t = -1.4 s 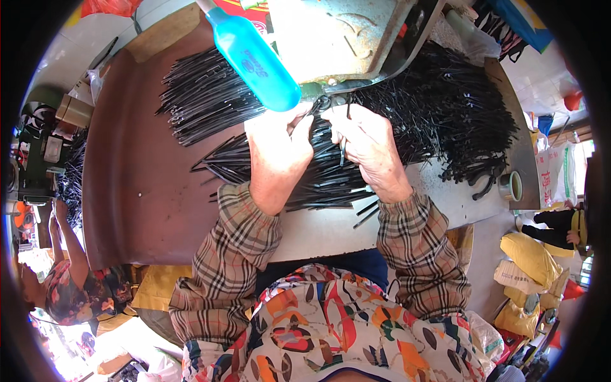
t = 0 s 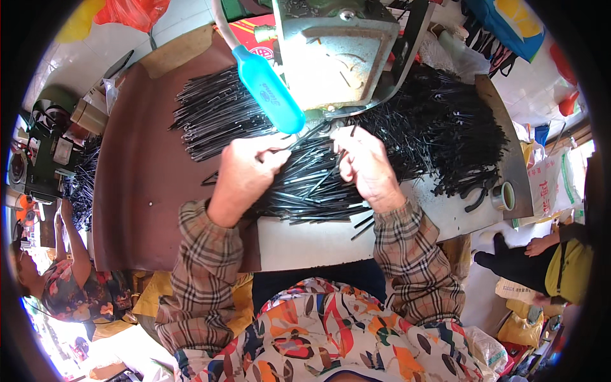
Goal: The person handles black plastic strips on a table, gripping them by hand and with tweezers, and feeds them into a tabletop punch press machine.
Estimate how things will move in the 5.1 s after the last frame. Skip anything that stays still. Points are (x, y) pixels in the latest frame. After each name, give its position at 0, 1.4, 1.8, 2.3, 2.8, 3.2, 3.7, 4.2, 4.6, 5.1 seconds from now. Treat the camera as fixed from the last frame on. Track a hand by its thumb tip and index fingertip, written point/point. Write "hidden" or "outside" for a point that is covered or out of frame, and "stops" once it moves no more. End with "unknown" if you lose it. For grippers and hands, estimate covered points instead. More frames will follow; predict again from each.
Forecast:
black hinged strip assembly: (304, 138) (319, 132) (319, 132) (319, 119) (318, 121) (322, 119) (271, 163) (253, 187) (260, 191) (267, 191)
left hand: (284, 154)/(288, 144) (301, 136)/(296, 151) (302, 136)/(300, 150) (302, 126)/(305, 124) (304, 121)/(298, 129) (304, 115)/(298, 123) (255, 170)/(259, 171) (223, 218)/(227, 214) (229, 219)/(232, 215) (235, 218)/(238, 215)
right hand: (340, 135)/(336, 142) (350, 128)/(353, 127) (350, 126)/(355, 127) (352, 114)/(353, 115) (354, 113)/(353, 114) (354, 115)/(355, 114) (389, 261)/(342, 250) outside outside outside

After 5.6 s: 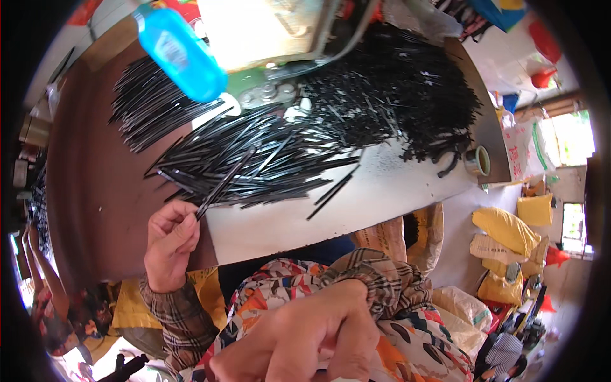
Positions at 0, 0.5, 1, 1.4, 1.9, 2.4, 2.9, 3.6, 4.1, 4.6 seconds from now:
black hinged strip assembly: (225, 181) (149, 193) (203, 182) (204, 176) (246, 182) (237, 208) (241, 209) (244, 214) (251, 176) (251, 176)
left hand: (190, 217)/(194, 212) (134, 237)/(141, 234) (162, 224)/(168, 216) (164, 217)/(169, 210) (196, 206)/(202, 198) (225, 189)/(232, 183) (243, 188)/(243, 159) (258, 190)/(257, 162) (271, 133)/(269, 111) (269, 133)/(270, 110)
right hand: outside (256, 216)/(224, 163) (249, 205)/(223, 152) (331, 213)/(326, 147) (298, 211)/(319, 153) (254, 238)/(245, 224) (373, 111)/(379, 109) (378, 68)/(380, 65) (297, 116)/(293, 109) (290, 114)/(284, 108)

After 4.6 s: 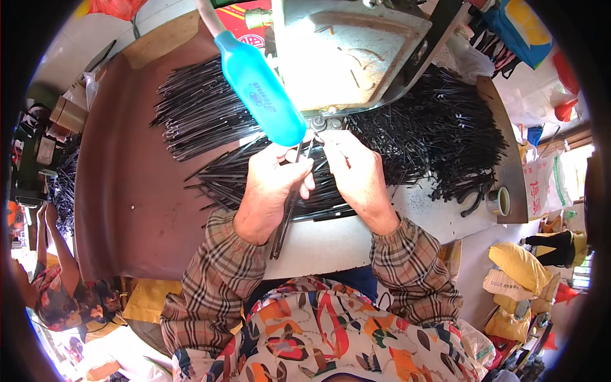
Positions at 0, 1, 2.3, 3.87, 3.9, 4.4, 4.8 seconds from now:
black hinged strip assembly: (290, 201) (282, 206) (208, 234) (269, 229) (269, 226) (261, 241) (249, 249)
left hand: (312, 163)/(312, 140) (303, 163)/(303, 142) (185, 202)/(181, 178) (277, 188)/(274, 170) (277, 190)/(273, 171) (263, 204)/(258, 184) (252, 211)/(247, 193)
right hand: (331, 146)/(326, 139) (376, 134)/(374, 128) (194, 174)/(190, 165) (426, 151)/(426, 149) (425, 161)/(424, 159) (366, 272)/(370, 261) (426, 179)/(425, 167)

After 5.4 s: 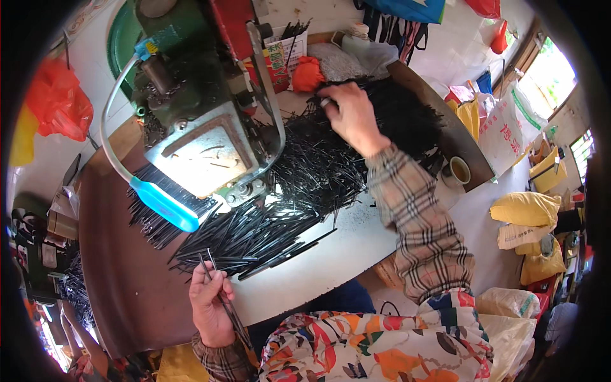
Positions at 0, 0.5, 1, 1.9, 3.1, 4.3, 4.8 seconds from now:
black hinged strip assembly: (225, 301) (221, 298) (235, 295) (244, 291) (245, 294) (246, 259) (247, 259)
left hand: (216, 275)/(209, 265) (215, 273)/(210, 262) (230, 267)/(224, 257) (245, 264)/(239, 253) (246, 265)/(241, 254) (249, 223)/(247, 202) (250, 223)/(249, 206)
right hand: (325, 109)/(321, 101) (347, 86)/(340, 79) (347, 171)/(336, 167) (347, 153)/(330, 147) (339, 158)/(326, 148) (252, 204)/(251, 207) (253, 206)/(253, 209)

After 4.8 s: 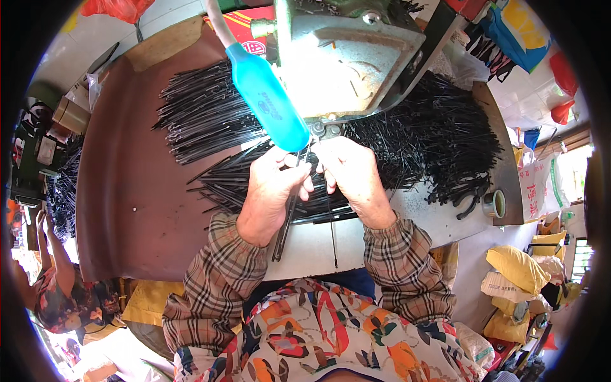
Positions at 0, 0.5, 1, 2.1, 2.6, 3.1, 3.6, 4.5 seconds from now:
black hinged strip assembly: (289, 205) (290, 206) (296, 206) (302, 196) (298, 201) (296, 196) stops
thin black rod: (331, 215) (330, 214) (331, 214) (339, 205) (340, 205) (312, 205) (312, 197) (319, 201)
left hand: (310, 167)/(312, 149) (312, 166)/(313, 145) (315, 166)/(316, 145) (320, 151)/(318, 127) (310, 172)/(315, 164) (309, 191)/(313, 187) (310, 179)/(316, 180) (310, 188)/(315, 186)
right hand: (318, 151)/(314, 153) (320, 150)/(316, 154) (322, 151)/(317, 155) (332, 136)/(323, 143) (333, 132)/(325, 142) (321, 146)/(316, 146) (322, 136)/(317, 138) (330, 146)/(324, 144)

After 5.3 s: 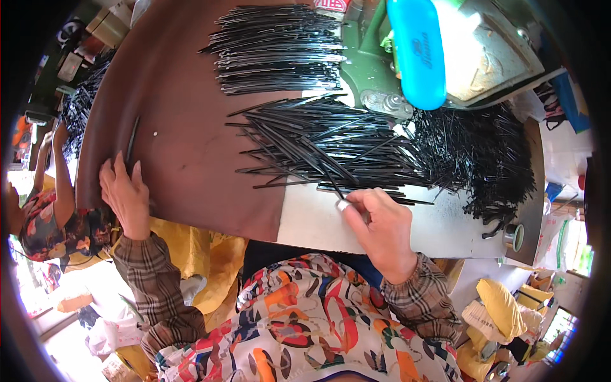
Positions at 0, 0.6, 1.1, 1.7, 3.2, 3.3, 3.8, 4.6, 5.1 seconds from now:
black plastic strip: (323, 174) (354, 208) (348, 183) (408, 152) (350, 123) (351, 123) hidden hidden (393, 125)
short thin black strip: hidden hidden hidden hidden (402, 133) (401, 133) (409, 122) (414, 124) (417, 148)
left hand: (134, 158)/(122, 146) (336, 213)/(359, 197) (341, 189)/(358, 183) (397, 152)/(405, 148) (369, 117)/(370, 107) (369, 117)/(372, 106) (375, 112)/(384, 104) (371, 110)/(380, 102) (388, 114)/(391, 113)
right hand: (346, 209)/(354, 202) (368, 223)/(369, 215) (434, 181)/(439, 178) (443, 198)/(447, 191) (394, 121)/(392, 117) (393, 120)/(392, 119) (398, 111)/(397, 111) (406, 123)/(400, 119) (411, 153)/(404, 123)

